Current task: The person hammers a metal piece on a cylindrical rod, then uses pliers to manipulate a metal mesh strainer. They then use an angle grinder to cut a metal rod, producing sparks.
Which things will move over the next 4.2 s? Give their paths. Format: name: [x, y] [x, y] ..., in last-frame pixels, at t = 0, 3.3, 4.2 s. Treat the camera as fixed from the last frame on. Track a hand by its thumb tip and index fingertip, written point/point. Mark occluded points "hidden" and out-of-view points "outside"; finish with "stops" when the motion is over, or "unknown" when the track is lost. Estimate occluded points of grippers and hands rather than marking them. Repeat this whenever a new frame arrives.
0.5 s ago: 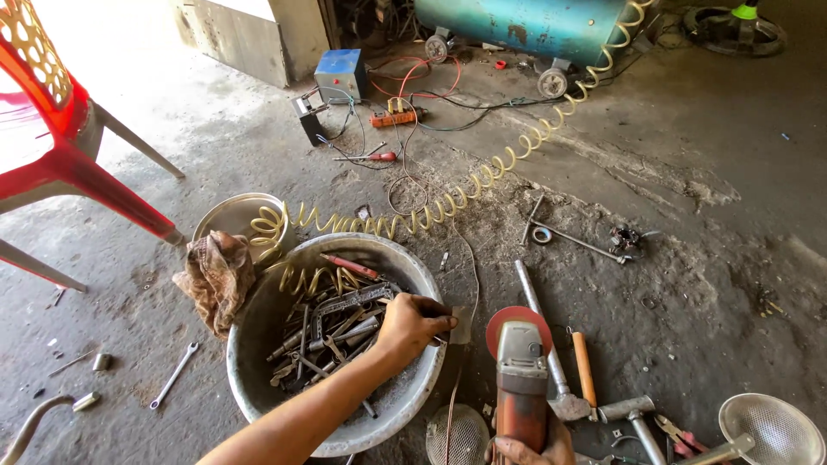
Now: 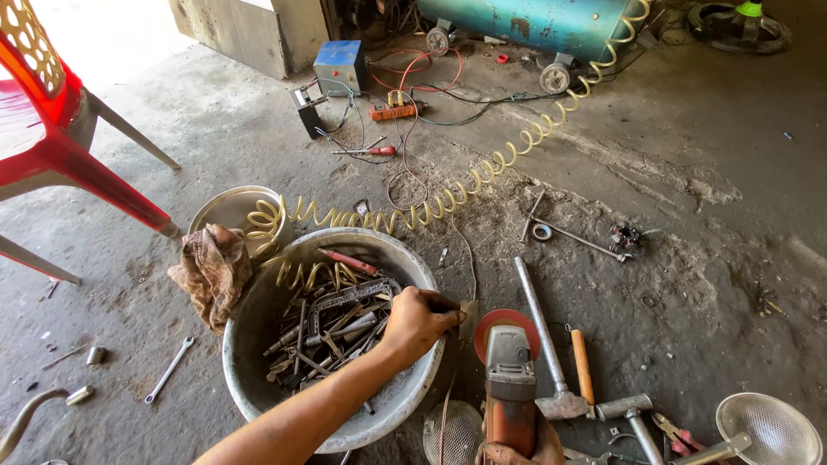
small flat metal plate: [467, 319] [469, 333] [470, 336]
left hand: [458, 315]/[453, 310] [465, 324]/[465, 319] [467, 333]/[465, 324]

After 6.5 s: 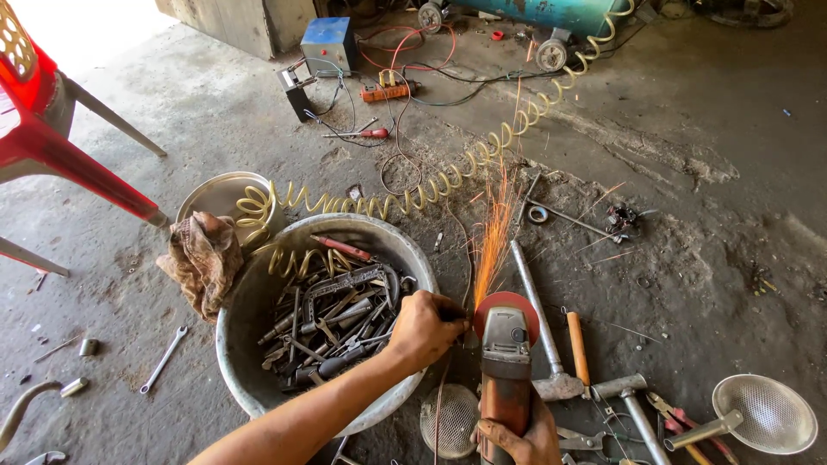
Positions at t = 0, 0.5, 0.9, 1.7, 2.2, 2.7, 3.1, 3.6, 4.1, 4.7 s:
left hand: [461, 324]/[460, 313] [463, 320]/[461, 310] [461, 316]/[459, 307] [458, 308]/[457, 302] [456, 306]/[455, 299] [458, 307]/[456, 301] [458, 310]/[458, 304] [461, 313]/[460, 305] stops

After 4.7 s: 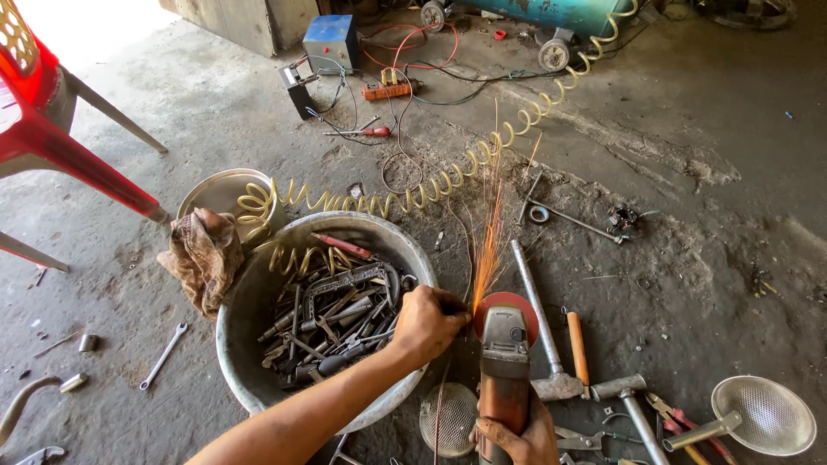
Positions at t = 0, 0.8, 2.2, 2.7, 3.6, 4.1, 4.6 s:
red angle grinder: [505, 366] [506, 365] [571, 354] [572, 357] [519, 323] [499, 320] [500, 331]
small flat metal plate: [470, 320] [473, 329] [515, 412] [538, 424] [444, 343] [432, 348] [439, 354]
left hand: [463, 316]/[462, 308] [465, 324]/[464, 315] [494, 401]/[496, 397] [517, 415]/[516, 410] [429, 343]/[427, 339] [418, 347]/[415, 344] [421, 353]/[422, 349]
right hand: [484, 421]/[492, 386] [487, 417]/[495, 379] [560, 359]/[549, 348] [563, 371]/[559, 347] [506, 348]/[540, 332] [484, 355]/[511, 321] [525, 338]/[540, 329]

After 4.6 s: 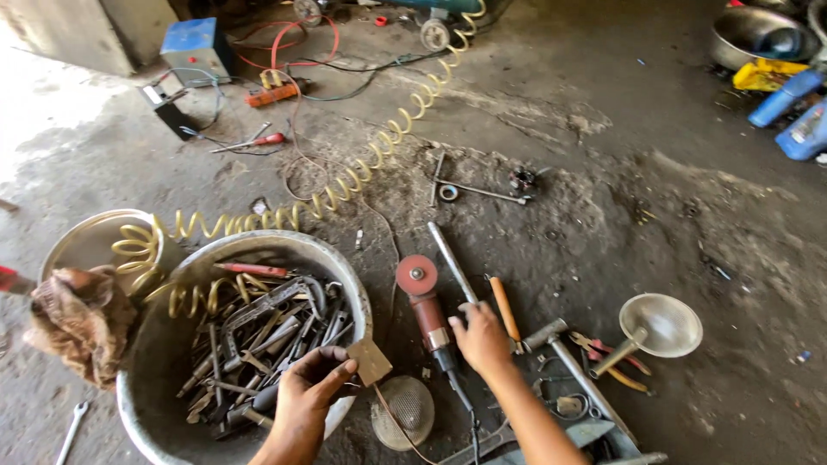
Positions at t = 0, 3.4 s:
left hand: [350, 366]/[351, 362] [437, 450]/[422, 453]

